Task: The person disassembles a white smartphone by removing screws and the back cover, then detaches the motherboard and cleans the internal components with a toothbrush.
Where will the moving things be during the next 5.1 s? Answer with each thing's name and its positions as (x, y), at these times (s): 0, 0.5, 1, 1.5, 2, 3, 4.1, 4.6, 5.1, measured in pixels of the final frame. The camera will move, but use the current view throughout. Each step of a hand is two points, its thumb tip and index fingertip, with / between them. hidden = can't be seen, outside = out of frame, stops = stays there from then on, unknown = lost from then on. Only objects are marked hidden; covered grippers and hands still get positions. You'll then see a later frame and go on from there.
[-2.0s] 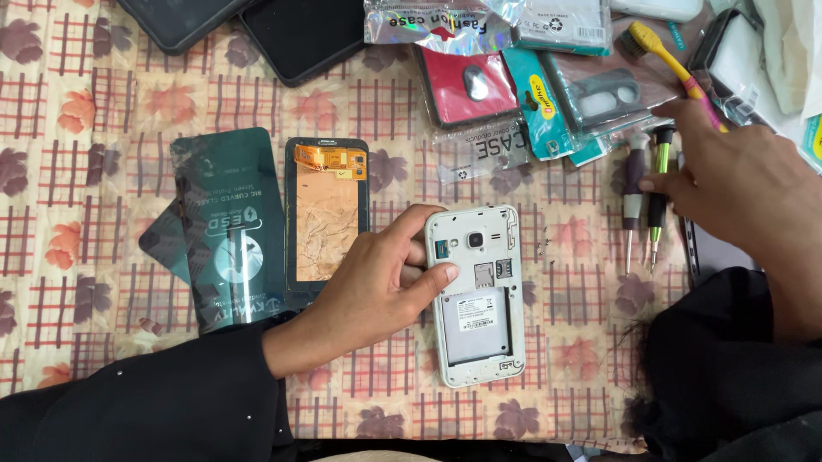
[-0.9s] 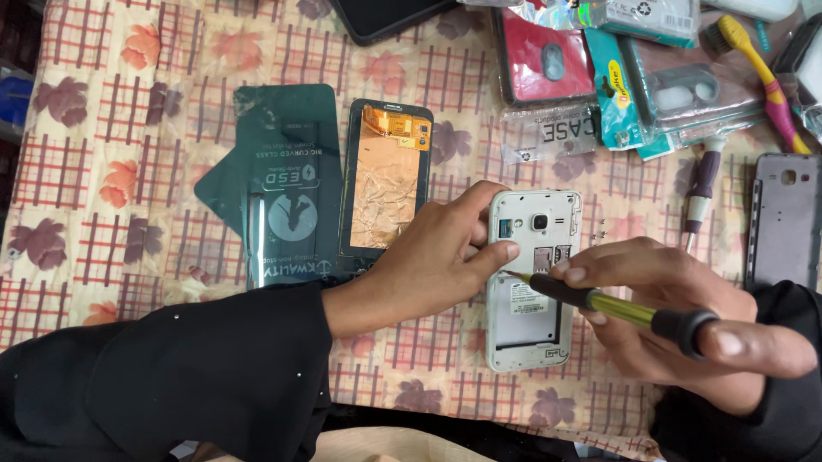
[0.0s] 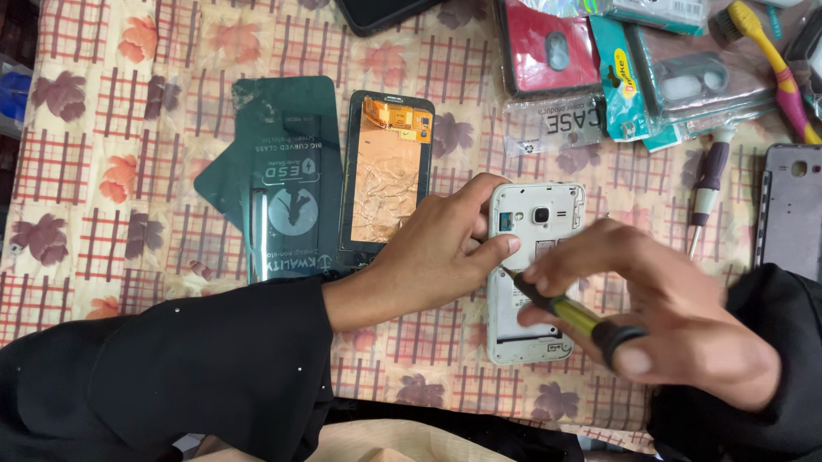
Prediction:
white smartphone: (534, 273) (534, 273) (536, 273) (532, 274) (534, 276) (541, 272) (549, 277) (495, 251) (548, 266)
green and black screwdriver: (565, 309) (558, 308) (555, 289) (562, 290) (567, 275) (619, 199) (672, 253) (633, 214) (665, 238)
left hand: (511, 243)/(511, 196) (511, 242)/(508, 199) (509, 245)/(504, 202) (512, 244)/(508, 196) (510, 246)/(511, 199) (518, 247)/(525, 176) (503, 261)/(521, 210) (494, 220)/(543, 237) (523, 316)/(555, 232)
right hand: (605, 329)/(561, 293) (556, 347)/(578, 326) (576, 328)/(601, 324) (560, 313)/(594, 305) (556, 322)/(623, 262) (562, 246)/(568, 158) (585, 247)/(619, 224) (546, 259)/(586, 161) (571, 250)/(600, 223)

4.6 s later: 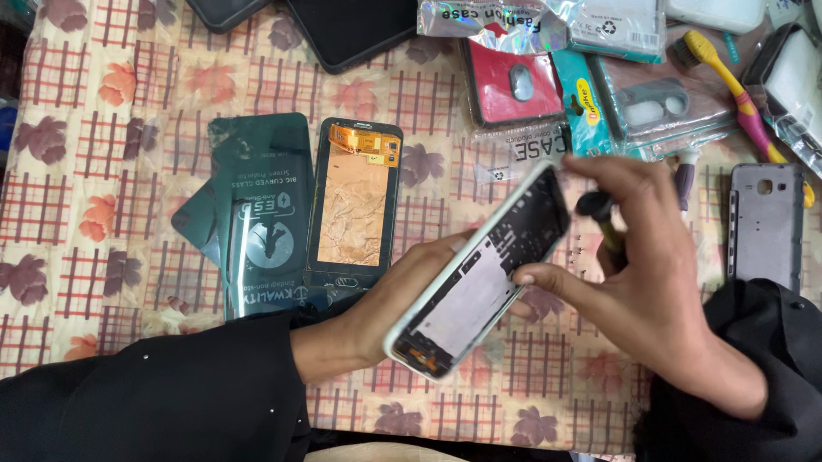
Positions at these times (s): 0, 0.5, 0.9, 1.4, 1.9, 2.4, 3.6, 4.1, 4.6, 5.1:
white smartphone: (480, 272) (531, 287) (560, 353) (552, 349) (525, 339) (514, 336) (515, 359) (512, 359) stops
green and black screwdriver: (610, 236) (641, 259) (691, 339) (669, 313) (722, 280) (608, 369) (606, 385) (583, 372) (581, 373) (582, 387)
left hand: (477, 244)/(526, 258) (505, 340)/(536, 254) (516, 396)/(537, 356) (528, 348)/(521, 339) (505, 329)/(515, 317) (501, 328)/(513, 308) (519, 355)/(508, 338) (517, 351)/(503, 340) stops
right hand: (529, 279)/(565, 185) (553, 270)/(579, 245) (623, 341)/(631, 311) (608, 339)/(626, 325) (724, 295)/(781, 238) (602, 396)/(609, 386) (633, 436)/(592, 391) (598, 431)/(592, 384) (600, 429)/(589, 383) (594, 431)/(578, 382)

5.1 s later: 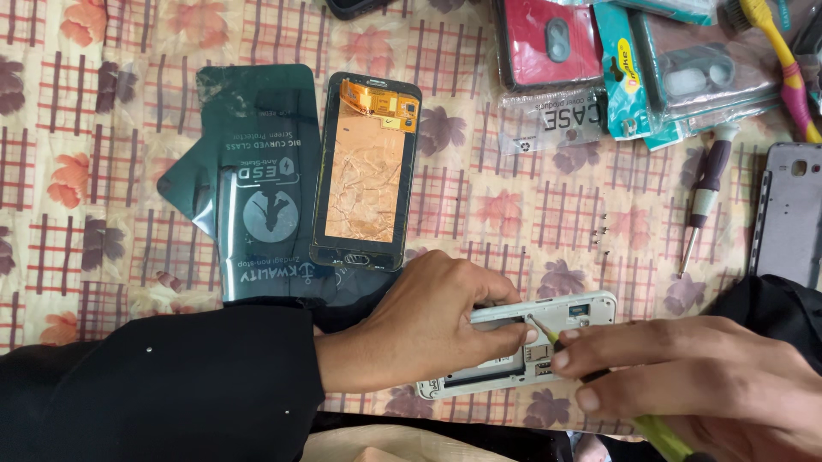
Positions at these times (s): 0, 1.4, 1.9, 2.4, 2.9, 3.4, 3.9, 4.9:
green and black screwdriver: (610, 390) (612, 384) (609, 377) (616, 387) (612, 353) (607, 354) (622, 351) (773, 215)
left hand: (526, 334)/(509, 322) (525, 336)/(500, 326) (525, 331)/(507, 319) (521, 330)/(505, 321) (526, 327)/(505, 315) (519, 324)/(498, 316) stops
right hand: (620, 435)/(610, 387) (767, 438)/(615, 387) (651, 400)/(587, 370) (716, 429)/(599, 356) (642, 379)/(613, 330) (655, 385)/(595, 318) (635, 390)/(610, 344) (715, 234)/(721, 229)

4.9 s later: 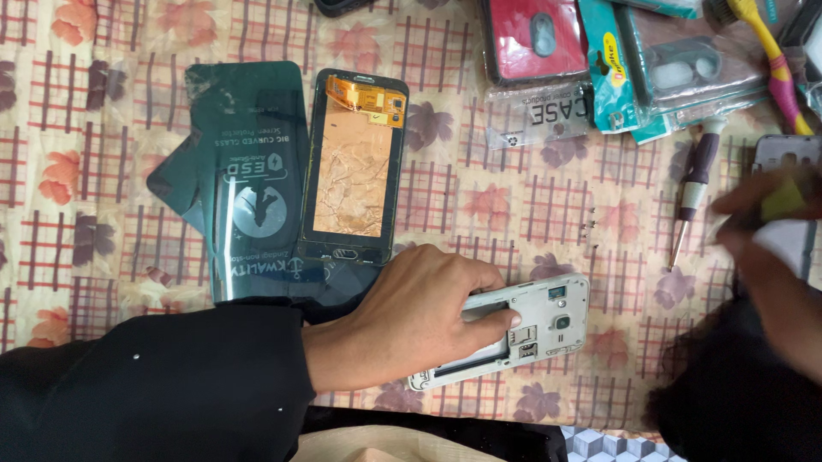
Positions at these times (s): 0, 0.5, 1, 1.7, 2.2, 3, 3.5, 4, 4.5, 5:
green and black screwdriver: (764, 209) (706, 184) stops
purple and white screwdriver: (692, 189) (692, 189) (692, 189) (692, 189) (692, 189) (692, 189) (692, 189) (692, 189) (706, 155) (692, 271)
left hand: (508, 323)/(486, 310) (511, 325)/(493, 310) (504, 324)/(498, 306) (494, 349)/(503, 289) (496, 339)/(490, 302) (497, 343)/(485, 306) (495, 344)/(483, 303) (509, 327)/(491, 318) (507, 330)/(491, 317) (510, 332)/(495, 310)
right hand: (707, 229)/(713, 224) (632, 243)/(628, 212) (531, 319)/(495, 275) (534, 309)/(527, 269) (527, 304)/(538, 277) (557, 298)/(516, 278) (535, 289)/(514, 271) (656, 229)/(700, 226) (704, 171)/(755, 126) (705, 295)/(697, 264)

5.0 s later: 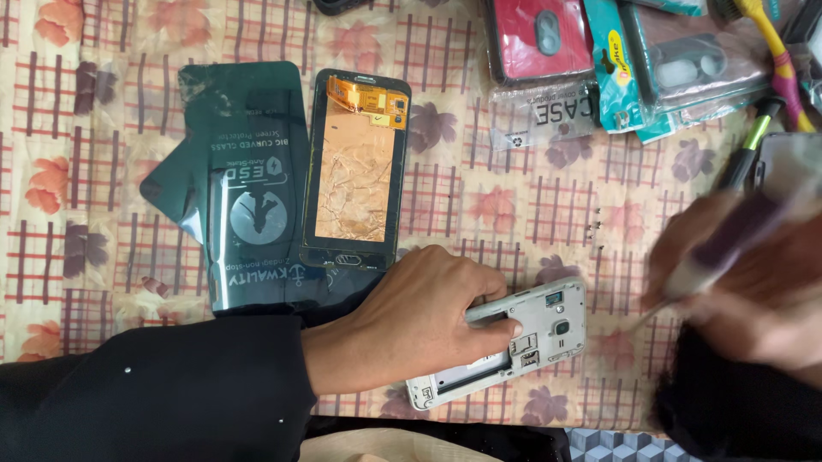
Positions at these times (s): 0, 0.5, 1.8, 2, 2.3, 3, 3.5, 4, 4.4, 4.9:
purple and white screwdriver: (700, 269) (607, 350) (573, 365) (596, 364) (602, 372) (599, 375) (583, 366) (586, 368) (597, 356) (583, 363)
right hand: (707, 291)/(700, 261) (577, 356)/(581, 311) (652, 393)/(601, 345) (618, 378)/(582, 353) (652, 406)/(599, 362) (621, 414)/(585, 369) (634, 385)/(590, 354) (667, 370)/(564, 335) (617, 378)/(575, 338) (604, 383)/(591, 342)

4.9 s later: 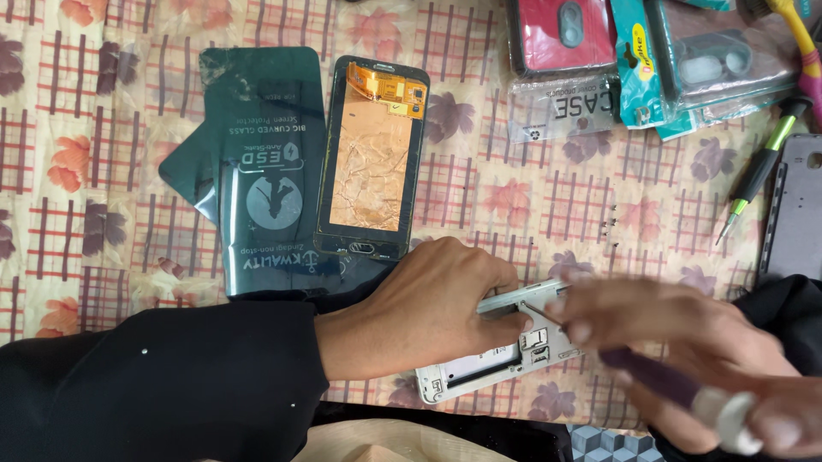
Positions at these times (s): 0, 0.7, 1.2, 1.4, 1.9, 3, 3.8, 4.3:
white smartphone: (507, 339) (536, 338) (614, 277) (622, 294) (622, 308) (617, 291) (571, 282) (547, 260)
purple and white screwdriver: (604, 353) outside hidden hidden hidden hidden hidden (757, 258)
left hand: (520, 330)/(499, 312) (530, 335)/(516, 308) (518, 264)/(526, 216) (535, 274)/(543, 247) (551, 289)/(546, 262) (541, 277)/(549, 260) (526, 310)/(507, 295) (519, 269)/(511, 272)
right hand: (618, 381)/(606, 339) (744, 311)/outside (587, 289)/(614, 239) (575, 297)/(576, 299) (566, 315)/(562, 317) (576, 306)/(629, 256) (586, 287)/(590, 214) (710, 260)/(777, 223)

